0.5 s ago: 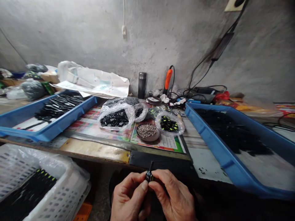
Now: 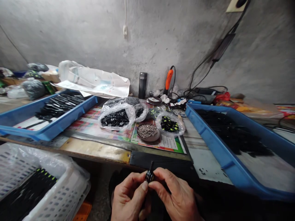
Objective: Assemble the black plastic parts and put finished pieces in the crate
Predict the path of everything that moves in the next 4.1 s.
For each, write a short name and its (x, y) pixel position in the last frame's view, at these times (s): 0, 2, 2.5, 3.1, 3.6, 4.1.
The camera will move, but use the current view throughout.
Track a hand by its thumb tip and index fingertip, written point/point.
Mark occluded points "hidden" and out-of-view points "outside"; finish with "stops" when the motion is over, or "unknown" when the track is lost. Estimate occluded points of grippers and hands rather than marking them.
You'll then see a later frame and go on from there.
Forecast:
black plastic assembly with round joint and stem: (150, 176) hidden hidden (146, 171) (143, 170) (143, 170)
right hand: (156, 183)/(154, 175) (155, 170)/(154, 152) (153, 173)/(155, 157) (149, 175)/(150, 179) (144, 173)/(147, 179) (145, 171)/(146, 177)

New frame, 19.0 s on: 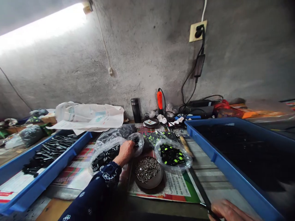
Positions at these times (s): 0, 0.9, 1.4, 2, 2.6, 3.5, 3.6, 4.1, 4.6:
long black plastic strip: hidden hidden (184, 205) outside outside outside outside outside outside
short flat black plastic piece: hidden (135, 141) (138, 172) outside outside outside outside outside outside
left hand: (135, 150)/(133, 148) (134, 142)/(133, 143) (153, 169)/(148, 178) outside outside outside outside outside outside

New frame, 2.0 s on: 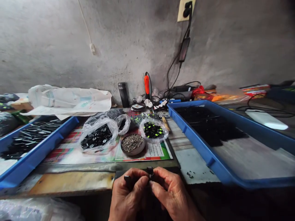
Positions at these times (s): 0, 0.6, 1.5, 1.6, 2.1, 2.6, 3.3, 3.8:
long black plastic strip: (150, 174) (142, 191) (140, 201) (140, 203) (144, 205) (143, 203) (141, 207) (139, 207)
short flat black plastic piece: (128, 180) (122, 188) (123, 192) (124, 193) (128, 187) (138, 198) (140, 196) (139, 196)
left hand: (149, 175)/(148, 180) (141, 182)/(141, 182) (140, 188)/(140, 191) (139, 190)/(140, 193) (135, 191)/(133, 188) (138, 203)/(140, 207) (144, 203)/(145, 207) (141, 199)/(144, 207)
right hand: (149, 182)/(153, 188) (142, 201)/(146, 208) (139, 208)/(145, 216) (139, 208)/(145, 218) (141, 211)/(142, 216) (138, 206)/(137, 201) (137, 212)/(133, 200) (137, 206)/(134, 201)

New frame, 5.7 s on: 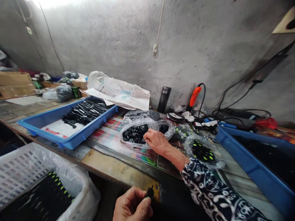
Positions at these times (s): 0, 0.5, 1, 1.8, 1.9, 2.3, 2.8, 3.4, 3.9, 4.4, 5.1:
long black plastic strip: hidden hidden hidden outside outside outside outside outside (189, 219) (188, 218) (187, 216)
black plastic disc with stem: hidden hidden (168, 180) outside outside outside outside outside (190, 215) (189, 213) (188, 211)
right hand: (147, 139)/(146, 142) (147, 139)/(144, 140) (169, 174)/(165, 175) outside outside outside outside outside (192, 174)/(186, 166) (189, 172)/(186, 169) (202, 219)/outside

